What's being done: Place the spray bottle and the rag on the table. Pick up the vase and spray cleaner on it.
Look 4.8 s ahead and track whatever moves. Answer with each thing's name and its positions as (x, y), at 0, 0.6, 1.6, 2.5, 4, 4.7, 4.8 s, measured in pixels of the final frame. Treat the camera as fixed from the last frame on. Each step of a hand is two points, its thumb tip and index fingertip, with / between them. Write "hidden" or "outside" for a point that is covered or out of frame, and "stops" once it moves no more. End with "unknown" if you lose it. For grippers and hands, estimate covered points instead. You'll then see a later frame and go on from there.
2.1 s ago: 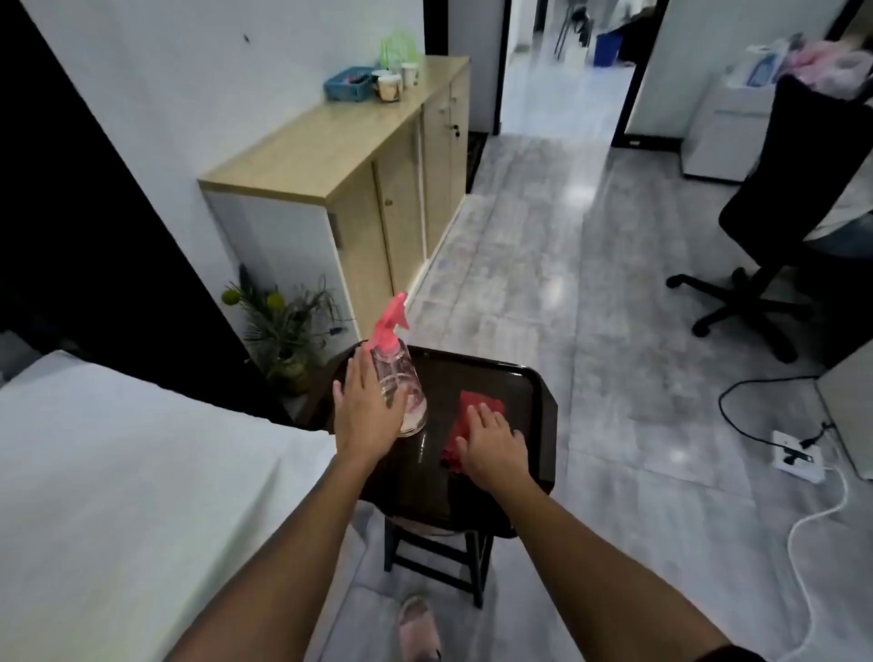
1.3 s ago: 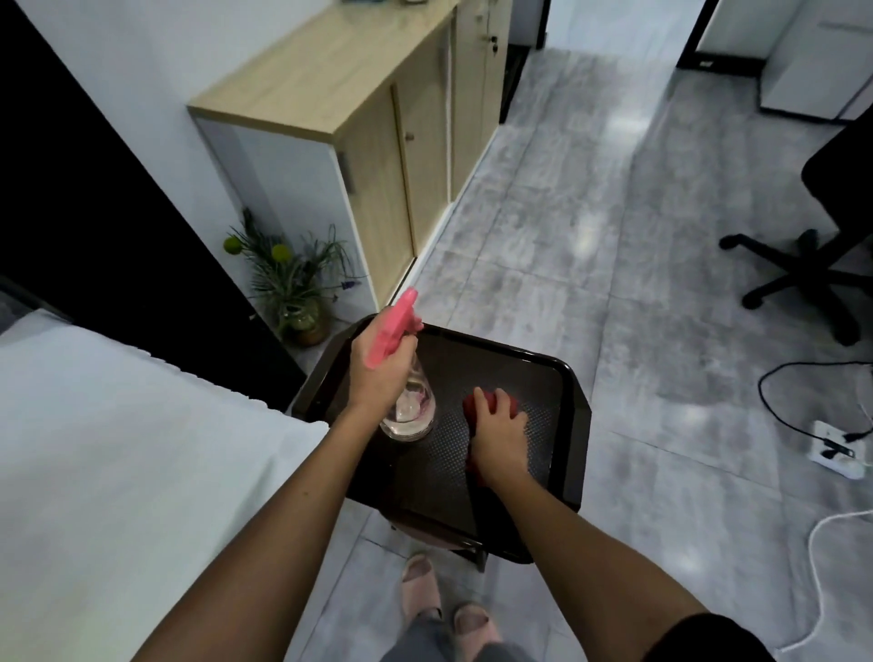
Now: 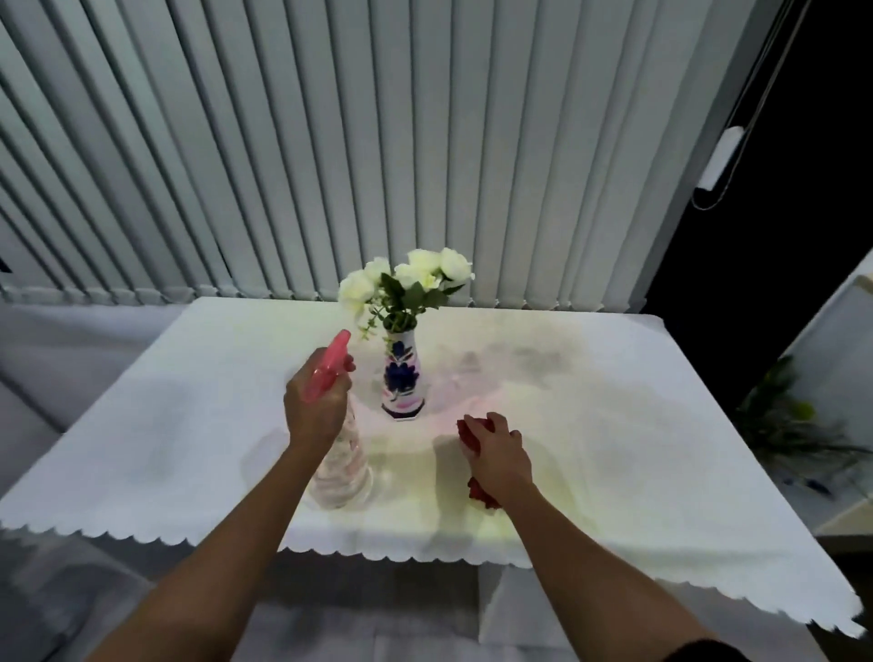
clear spray bottle with pink trigger: (336, 431) (316, 388) (308, 383) (287, 342) (307, 323) (293, 360) (281, 354)
dark red rag: (479, 459) (475, 401) (411, 363) stops
blue and white vase with white flowers: (400, 359) (400, 359) (400, 362) (394, 198) (411, 184) (405, 322) (404, 332)
left hand: (346, 377)/(355, 339) (318, 348)/(320, 308) (320, 342)/(324, 321) (308, 241)/(324, 235) (326, 221)/(351, 232) (303, 283)/(314, 290) (290, 284)/(301, 292)
right hand: (474, 449)/(467, 418) (486, 414)/(497, 385) (391, 386)/(402, 361) (389, 216)/(390, 207) (398, 199)/(409, 196) (390, 343)/(409, 322) (392, 355)/(408, 331)

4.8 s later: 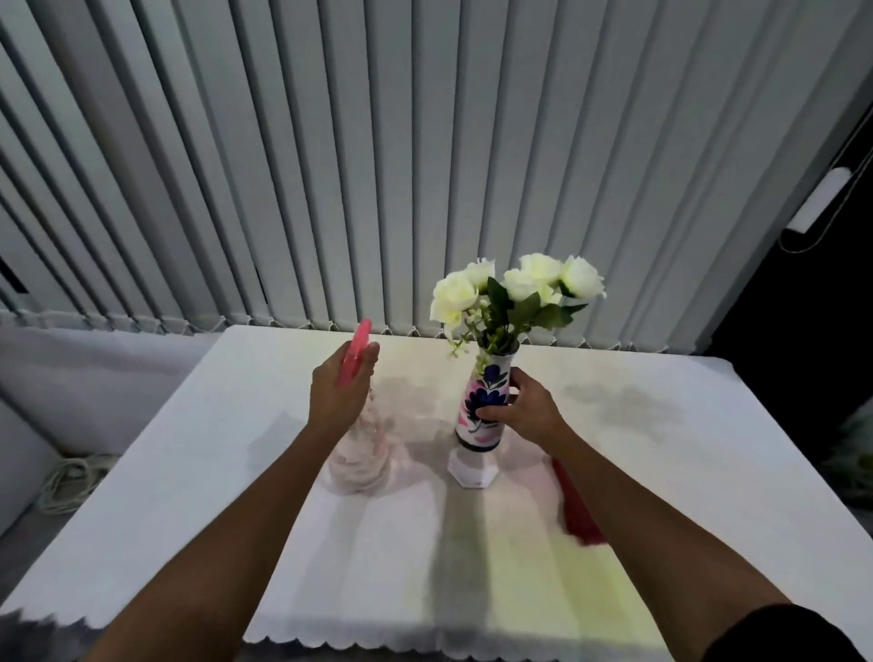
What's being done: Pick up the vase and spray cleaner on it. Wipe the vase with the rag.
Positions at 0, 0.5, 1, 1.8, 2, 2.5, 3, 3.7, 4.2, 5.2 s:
clear spray bottle with pink trigger: (359, 420) (341, 426) (336, 409) (327, 406) stops
dark red rag: (576, 505) (576, 505) (576, 505) (592, 460) (583, 454) (626, 316) (703, 189) (600, 202) (578, 162) (595, 134)
blue and white vase with white flowers: (488, 388) (478, 418) (477, 424) (476, 423) (477, 422) (485, 248) (487, 167) (484, 173) (495, 188) (515, 202)
left hand: (374, 341)/(382, 348) (346, 361)/(339, 337) (369, 443)/(329, 415) (487, 461)/(469, 426) (493, 456)/(469, 426) (499, 282)/(489, 263) (512, 198)/(492, 192) (491, 198)/(496, 198) (492, 204)/(502, 204) (535, 261)/(517, 220)
right hand: (476, 415)/(489, 384) (471, 448)/(479, 412) (473, 458)/(484, 414) (575, 487)/(578, 446) (578, 474)/(577, 431) (543, 344)/(554, 289) (532, 275)/(552, 228) (541, 196)/(549, 165) (537, 153)/(533, 129) (568, 120)/(535, 135)

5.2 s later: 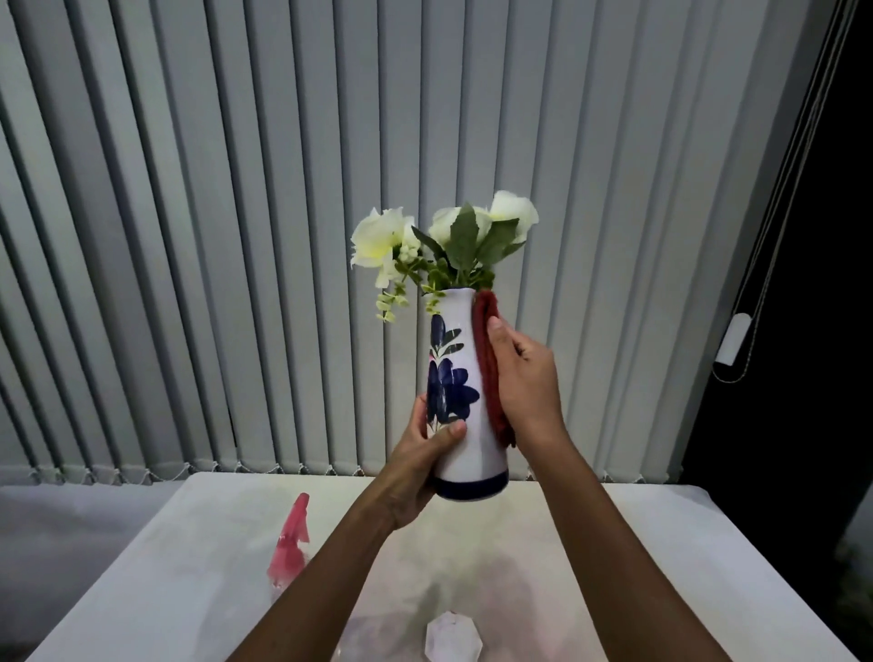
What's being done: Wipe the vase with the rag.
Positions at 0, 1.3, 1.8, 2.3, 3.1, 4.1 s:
dark red rag: (490, 366) (493, 377) (484, 370) (471, 337) (489, 339) (472, 341)
blue and white vase with white flowers: (460, 379) (461, 367) (447, 346) (456, 363) (464, 357) (439, 352)
left hand: (475, 435)/(467, 388) (454, 395)/(462, 380) (455, 391)/(452, 365) (473, 404)/(472, 383) (464, 407)/(459, 380) (448, 385)/(456, 372)
right hand: (495, 318)/(474, 325) (497, 336)/(488, 329) (488, 327)/(469, 318) (478, 318)/(481, 286) (495, 312)/(502, 280) (472, 360)/(477, 312)

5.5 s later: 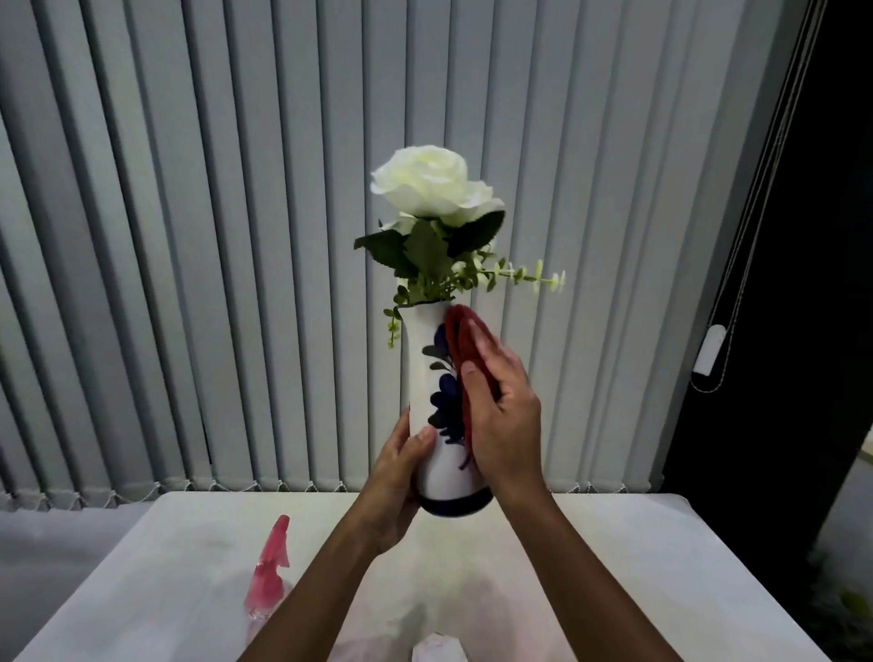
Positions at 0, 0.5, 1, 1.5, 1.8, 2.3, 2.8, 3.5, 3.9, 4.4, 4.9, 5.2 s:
dark red rag: (465, 366) (470, 349) (452, 356) (449, 377) (450, 355) (459, 372) (461, 380) (476, 365) (469, 375) (460, 431) (456, 389) (458, 361)
blue and white vase with white flowers: (442, 393) (444, 383) (421, 365) (411, 354) (419, 357) (420, 363) (424, 374) (442, 388) (439, 380) (414, 367) (429, 374) (435, 378)
left hand: (447, 429)/(440, 404) (436, 406)/(452, 394) (426, 396)/(434, 375) (416, 392)/(418, 372) (432, 410)/(422, 380) (414, 400)/(416, 376) (429, 424)/(429, 388) (452, 443)/(452, 421) (436, 418)/(440, 397) (418, 405)/(417, 391) (400, 399)/(435, 405) (442, 438)/(456, 413)
right hand: (467, 359)/(474, 318) (471, 363)/(468, 318) (449, 374)/(452, 326) (444, 397)/(449, 353) (453, 345)/(452, 312) (463, 379)/(464, 338) (462, 399)/(459, 357) (481, 370)/(482, 331) (471, 358)/(474, 322) (460, 449)/(455, 411) (456, 405)/(455, 360) (458, 340)/(456, 299)

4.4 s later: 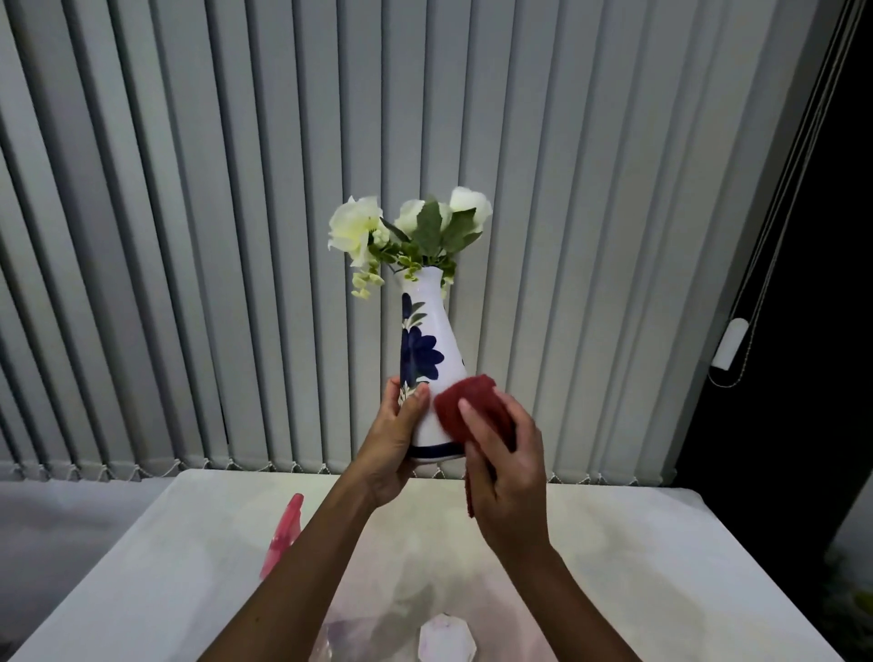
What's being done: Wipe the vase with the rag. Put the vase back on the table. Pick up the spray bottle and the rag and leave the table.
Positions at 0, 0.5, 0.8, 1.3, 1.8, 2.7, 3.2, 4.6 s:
clear spray bottle with pink trigger: (278, 556) (278, 556) (278, 556) (278, 556) (278, 556) (278, 556) (278, 556) (312, 574)
dark red rag: (473, 415) (471, 373) (473, 345) (476, 382) (482, 435) (537, 659) outside outside
blue and white vase with white flowers: (428, 352) (443, 359) (450, 363) (448, 364) (439, 404) (449, 571) (451, 592) (448, 592)
left hand: (431, 389)/(431, 375) (414, 382)/(449, 390) (456, 420)/(469, 398) (446, 410)/(456, 391) (453, 457)/(455, 434) (457, 618)/(456, 567) (457, 649)/(455, 592) (325, 628)/(273, 599)
right hand: (472, 433)/(469, 395) (470, 389)/(470, 345) (473, 325)/(473, 283) (475, 398)/(470, 359) (484, 423)/(481, 386) outside/(535, 624) outside/(544, 636) outside/(524, 646)

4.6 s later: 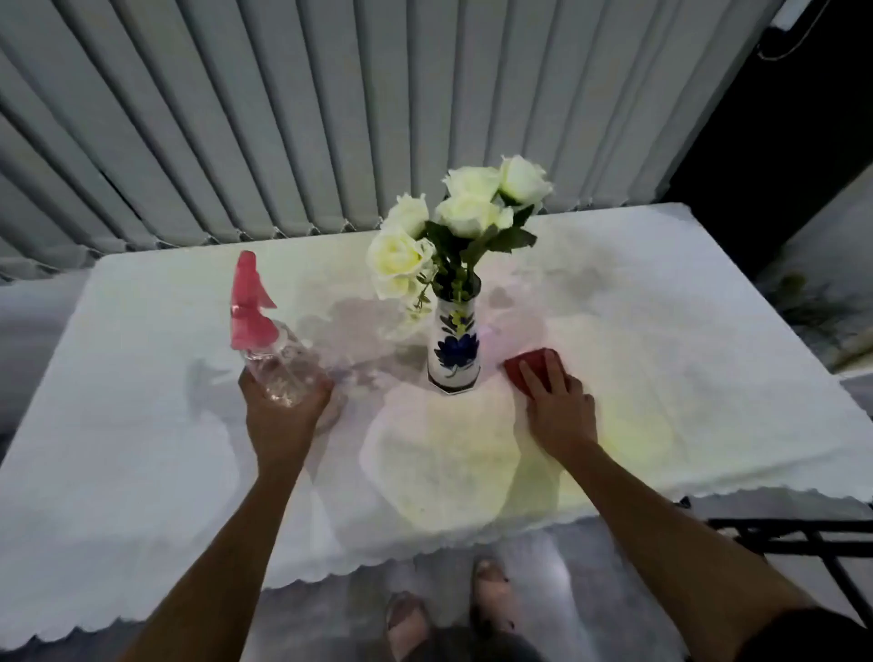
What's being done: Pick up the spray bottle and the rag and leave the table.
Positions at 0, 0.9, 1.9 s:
clear spray bottle with pink trigger: (273, 349) outside outside
dark red rag: (533, 375) outside outside
left hand: (332, 380)/(267, 365) (744, 492)/(681, 446) outside
right hand: (532, 398)/(524, 360) outside outside

